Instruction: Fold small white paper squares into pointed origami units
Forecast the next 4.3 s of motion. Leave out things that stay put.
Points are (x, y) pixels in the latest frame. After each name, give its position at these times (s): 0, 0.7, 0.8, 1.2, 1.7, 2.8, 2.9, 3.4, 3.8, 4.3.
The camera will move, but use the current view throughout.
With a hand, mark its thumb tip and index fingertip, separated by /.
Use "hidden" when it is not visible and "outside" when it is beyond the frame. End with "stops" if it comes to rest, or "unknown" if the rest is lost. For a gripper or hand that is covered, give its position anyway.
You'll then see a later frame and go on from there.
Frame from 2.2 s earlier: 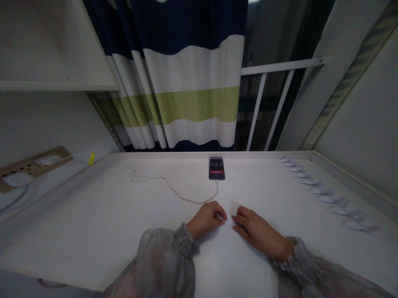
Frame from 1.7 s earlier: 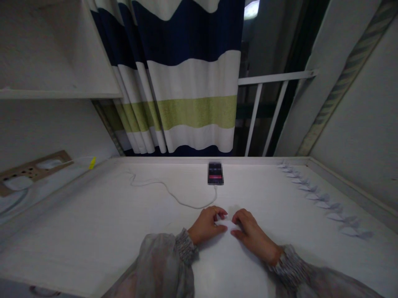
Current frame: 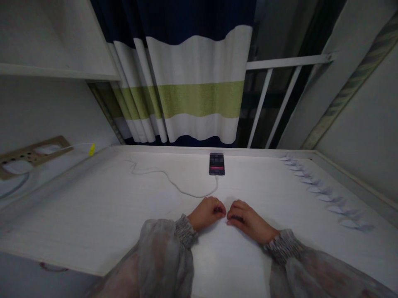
right hand: (225, 222)/(227, 222) (226, 218)/(226, 223) (226, 218)/(227, 223) (229, 216)/(227, 221) (230, 215)/(228, 218) (230, 214)/(229, 217) (231, 215)/(229, 217) (233, 216)/(229, 215) (235, 216)/(232, 216) (226, 217)/(229, 211)

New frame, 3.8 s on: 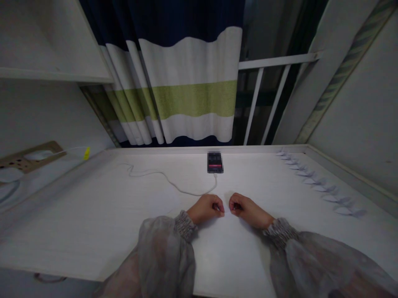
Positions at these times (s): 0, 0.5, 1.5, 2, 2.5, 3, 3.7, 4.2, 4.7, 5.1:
left hand: (223, 215)/(224, 213) (224, 216)/(224, 213) (229, 210)/(224, 202) (227, 214)/(222, 205) (228, 215)/(222, 208) (226, 209)/(228, 202) (225, 214)/(227, 205) (223, 210)/(225, 208) (220, 215)/(225, 209) (219, 214)/(222, 215)
right hand: (235, 210)/(232, 211) (227, 212)/(230, 206) (235, 211)/(230, 209) (234, 213)/(230, 211) (233, 214)/(230, 209) (231, 209)/(229, 211) (228, 219)/(227, 220) (226, 218)/(225, 219) (227, 214)/(225, 218) (227, 211)/(226, 215)

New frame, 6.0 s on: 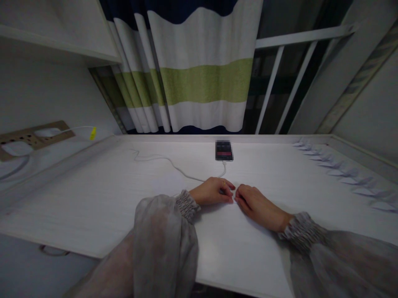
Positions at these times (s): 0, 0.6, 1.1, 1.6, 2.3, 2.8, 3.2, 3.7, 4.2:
right hand: (236, 197)/(237, 202) (237, 196)/(236, 201) (237, 196)/(236, 200) (236, 197)/(234, 199) (246, 199)/(244, 201) (236, 200)/(241, 198) (242, 202)/(242, 200) (250, 204)/(242, 205) (244, 217)/(240, 219)

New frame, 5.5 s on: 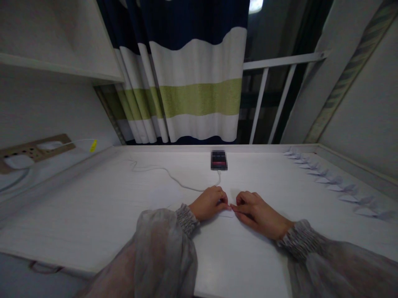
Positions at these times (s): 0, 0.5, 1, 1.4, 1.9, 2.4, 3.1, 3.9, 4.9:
right hand: (237, 213)/(230, 214) (233, 221)/(231, 213) (233, 214)/(231, 215) (234, 214)/(230, 219) (234, 213)/(230, 219) (232, 211)/(231, 216) (234, 211)/(234, 214) stops

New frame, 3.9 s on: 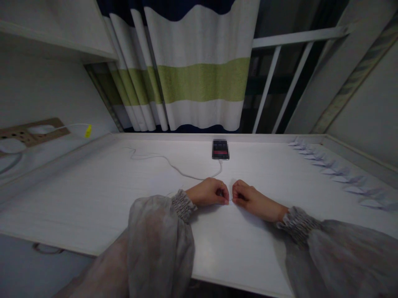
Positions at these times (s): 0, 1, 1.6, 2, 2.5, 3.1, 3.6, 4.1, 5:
right hand: (235, 199)/(236, 201) (237, 198)/(237, 200) (236, 198)/(236, 199) (236, 198)/(236, 199) (236, 197)/(237, 199) (244, 201)/(238, 197) (229, 198)/(234, 195) (229, 198)/(231, 197) (236, 200)/(233, 198)

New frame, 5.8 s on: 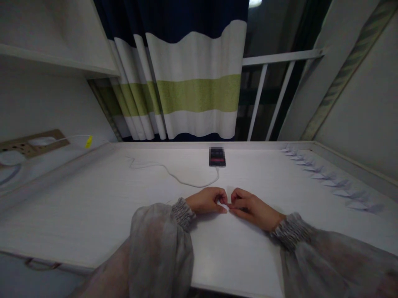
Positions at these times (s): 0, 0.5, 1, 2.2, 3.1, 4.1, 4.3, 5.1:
small white folded paper: (225, 206) (231, 205) (230, 206) (221, 172) (222, 173) (222, 176) stops
left hand: (227, 214)/(226, 205) (227, 213)/(226, 205) (229, 210)/(226, 205) (228, 177)/(227, 178) (229, 178)/(229, 181) (229, 179)/(229, 181) (230, 179)/(227, 180) (226, 180)/(226, 181)
right hand: (230, 210)/(229, 215) (232, 211)/(226, 203) (231, 209)/(229, 206) (229, 176)/(227, 177) (229, 177)/(228, 178) (231, 177)/(228, 179) (231, 179)/(227, 180) (225, 182)/(224, 179)

